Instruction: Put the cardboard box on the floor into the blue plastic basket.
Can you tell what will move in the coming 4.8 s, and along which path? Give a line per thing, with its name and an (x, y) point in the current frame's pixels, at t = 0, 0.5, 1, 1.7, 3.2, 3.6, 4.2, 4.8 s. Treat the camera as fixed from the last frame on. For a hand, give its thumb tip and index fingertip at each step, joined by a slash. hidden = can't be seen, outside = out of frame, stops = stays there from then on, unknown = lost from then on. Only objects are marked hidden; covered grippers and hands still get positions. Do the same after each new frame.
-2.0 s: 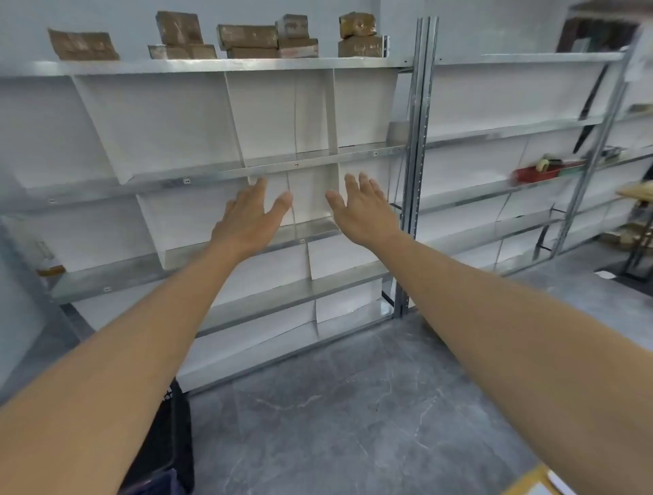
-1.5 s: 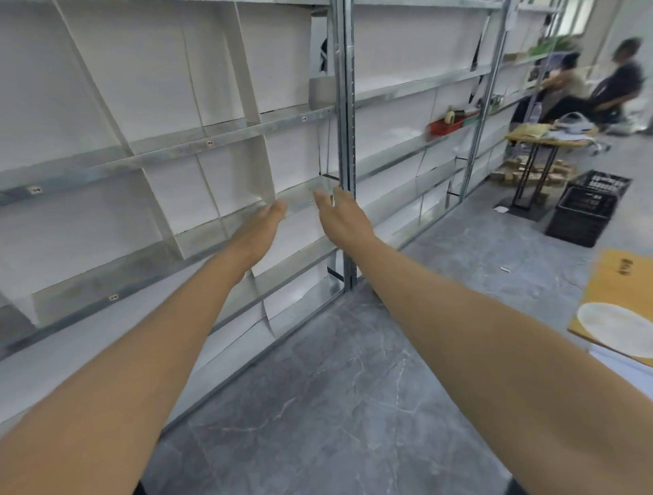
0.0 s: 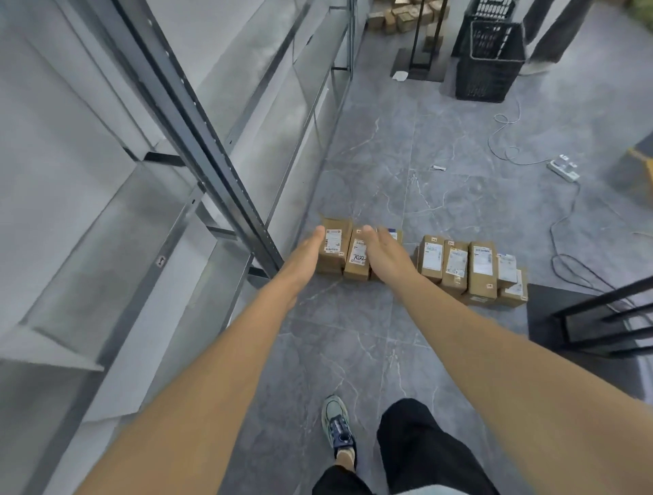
wide cardboard box with white shipping label: (334, 243) (334, 243) (334, 243) (335, 241) (536, 61) outside outside hidden
left hand: (322, 222)/(319, 230) (326, 181)/(325, 194) (327, 190)/(325, 203) (320, 224)/(321, 234) (517, 20)/(532, 48) outside outside unknown
right hand: (368, 225)/(368, 236) (360, 182)/(365, 192) (357, 197)/(360, 209) (348, 228)/(349, 238) (584, 27)/(568, 72) outside outside unknown

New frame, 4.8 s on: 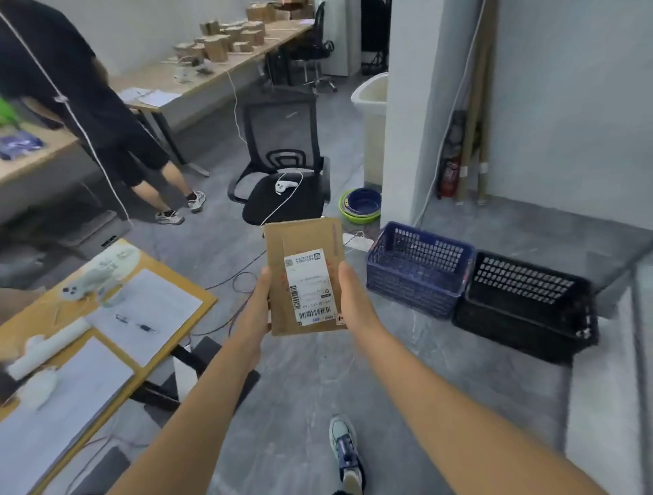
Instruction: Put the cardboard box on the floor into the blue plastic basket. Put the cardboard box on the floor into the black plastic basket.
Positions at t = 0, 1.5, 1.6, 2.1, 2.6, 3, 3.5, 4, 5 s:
wide cardboard box with white shipping label: (306, 276) (414, 194) (412, 204) (400, 243) (392, 259) (392, 259) (393, 255) (393, 255) hidden
left hand: (265, 266)/(288, 275) (405, 182)/(401, 202) (403, 191)/(397, 214) (398, 238)/(393, 250) (392, 265)/(383, 264) (391, 265)/(383, 265) (410, 230)/(403, 237) (465, 118)/(457, 131) outside
right hand: (342, 256)/(321, 264) (430, 201)/(421, 207) (426, 206)/(420, 216) (410, 248)/(407, 256) (398, 269)/(399, 270) (395, 269)/(397, 270) (416, 237)/(419, 243) (497, 123)/(500, 136) outside

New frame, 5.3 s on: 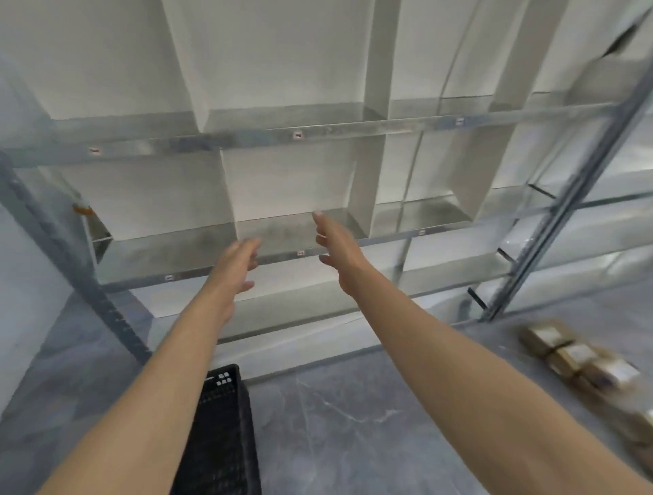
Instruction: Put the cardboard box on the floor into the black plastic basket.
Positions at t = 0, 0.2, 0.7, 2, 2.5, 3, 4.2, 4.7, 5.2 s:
left hand: (258, 239)/(260, 245) (361, 229)/(361, 237) (598, 263)/(591, 271) outside outside outside outside outside outside
right hand: (314, 214)/(314, 220) (411, 217)/(404, 223) (647, 256)/(623, 263) outside outside outside outside outside outside

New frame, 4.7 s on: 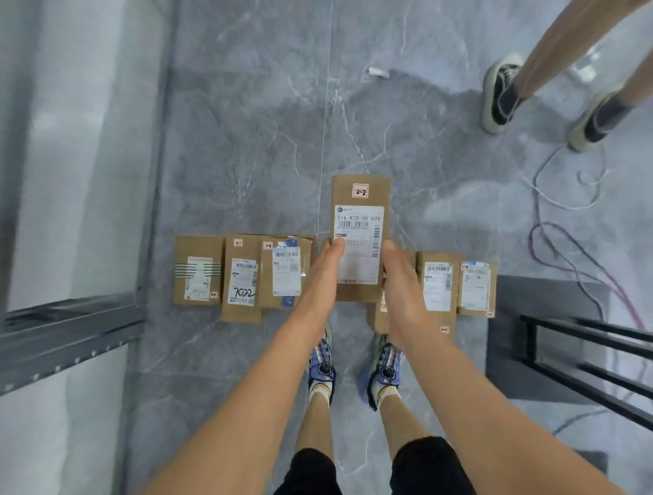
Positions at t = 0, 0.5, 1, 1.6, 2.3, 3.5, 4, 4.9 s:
narrow cardboard box with 2-2 sticker: (360, 238) outside hidden hidden hidden hidden outside outside

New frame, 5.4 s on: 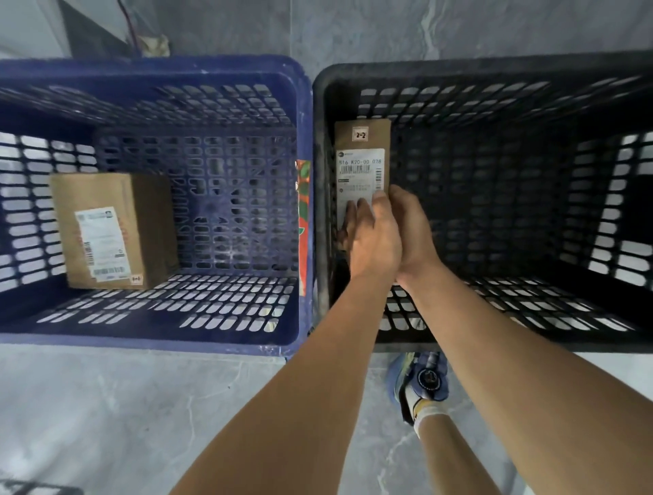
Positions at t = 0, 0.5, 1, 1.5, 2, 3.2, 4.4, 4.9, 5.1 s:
narrow cardboard box with 2-2 sticker: (362, 182) (368, 178) (379, 204) (379, 204) hidden hidden hidden hidden hidden
right hand: (390, 191)/(361, 195) (407, 186)/(380, 189) unknown

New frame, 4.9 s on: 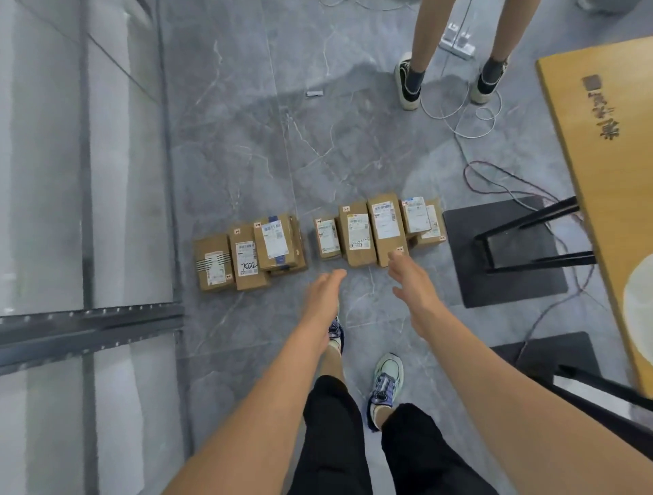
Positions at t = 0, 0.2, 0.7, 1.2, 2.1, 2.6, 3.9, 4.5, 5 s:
narrow cardboard box with 2-1 sticker and handwriting on label: (357, 234) (357, 234) (357, 234) (358, 234) (356, 240) (328, 193) outside hidden outside
left hand: (345, 270)/(348, 277) (338, 248)/(341, 254) (337, 224)/(338, 229) (348, 229)/(355, 234) (340, 223)/(348, 228) (301, 172)/(318, 176) unknown
right hand: (394, 252)/(392, 253) (380, 230)/(381, 235) (362, 215)/(364, 224) (360, 226)/(364, 231) (360, 222)/(364, 229) (334, 164)/(342, 167) unknown

